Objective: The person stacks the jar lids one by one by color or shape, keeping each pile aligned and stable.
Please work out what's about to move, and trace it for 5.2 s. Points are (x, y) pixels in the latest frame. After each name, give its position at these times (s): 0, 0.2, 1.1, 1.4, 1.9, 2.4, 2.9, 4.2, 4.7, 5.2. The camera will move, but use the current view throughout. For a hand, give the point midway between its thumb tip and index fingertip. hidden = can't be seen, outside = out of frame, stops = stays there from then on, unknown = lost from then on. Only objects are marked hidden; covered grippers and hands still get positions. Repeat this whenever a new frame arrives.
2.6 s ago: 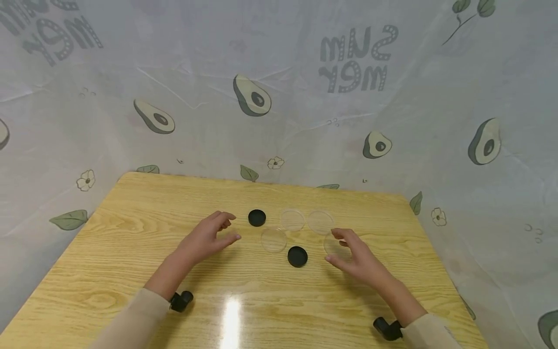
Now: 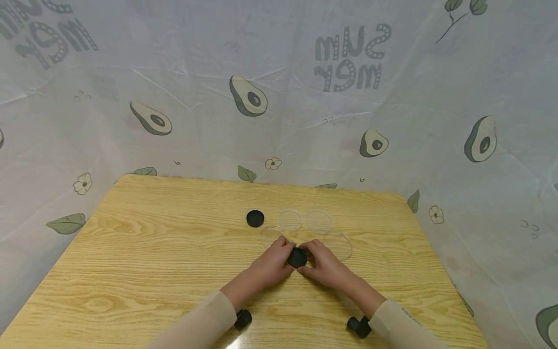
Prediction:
black jar lid: (297, 258) (297, 257) (297, 259) (290, 259) (266, 255) (247, 258) (239, 261) stops
left hand: (300, 256) (300, 258) (300, 261) (293, 260) (270, 256) (251, 259) (243, 263) (238, 243) (248, 220) (254, 216)
right hand: (303, 259) (303, 259) (303, 261) (296, 261) (272, 256) (253, 258) (245, 263) stops

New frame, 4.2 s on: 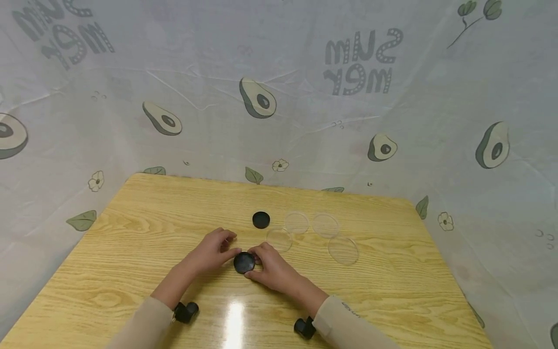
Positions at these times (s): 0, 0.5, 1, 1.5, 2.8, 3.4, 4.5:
black jar lid: (261, 220) (261, 220) (261, 220) (261, 220) (259, 220) (245, 228) (238, 248)
left hand: (244, 244) (255, 221) (261, 217) (267, 218) (264, 220) (251, 228) (244, 249)

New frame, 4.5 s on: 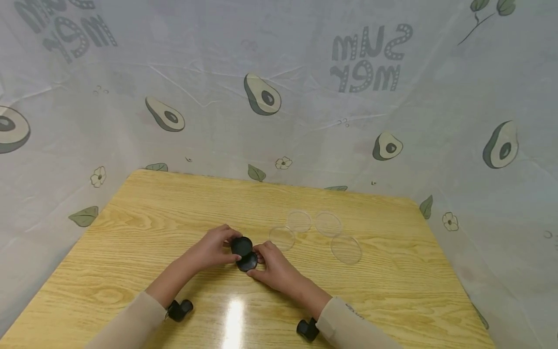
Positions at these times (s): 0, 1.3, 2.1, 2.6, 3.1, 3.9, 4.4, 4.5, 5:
black jar lid: (242, 246) (246, 259) stops
left hand: (247, 248) (252, 260) stops

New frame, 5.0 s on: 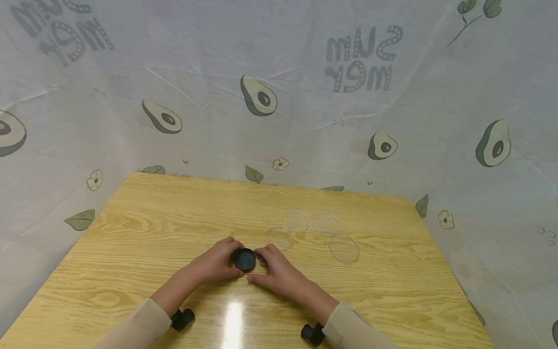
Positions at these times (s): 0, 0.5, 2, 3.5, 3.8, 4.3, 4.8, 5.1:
clear round plastic lid: (280, 239) (280, 239) (280, 238) (288, 253) (291, 258) (294, 263) stops
right hand: (255, 265) (280, 252) (287, 237) (296, 253) (298, 257) (301, 263) stops

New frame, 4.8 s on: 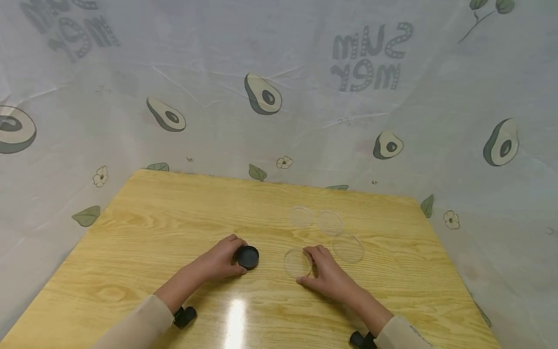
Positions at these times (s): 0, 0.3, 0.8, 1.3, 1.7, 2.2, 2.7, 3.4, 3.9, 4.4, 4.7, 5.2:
right hand: (304, 263) (305, 264) (305, 264) (304, 263) (312, 244) (314, 222) (308, 213) (308, 215) (306, 216) (305, 216) (304, 218) (305, 223)

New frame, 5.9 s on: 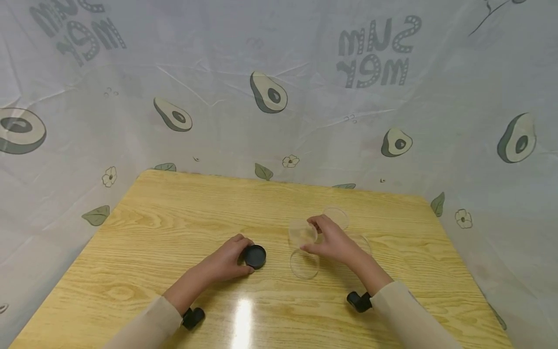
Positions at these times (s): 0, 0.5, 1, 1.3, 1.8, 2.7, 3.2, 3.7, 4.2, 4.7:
clear round plastic lid: (303, 235) (304, 246) (305, 258) stops
right hand: (309, 234) (311, 244) (312, 256) (313, 260) (311, 261) (310, 261) (311, 260) (313, 256) (338, 243) (358, 241)

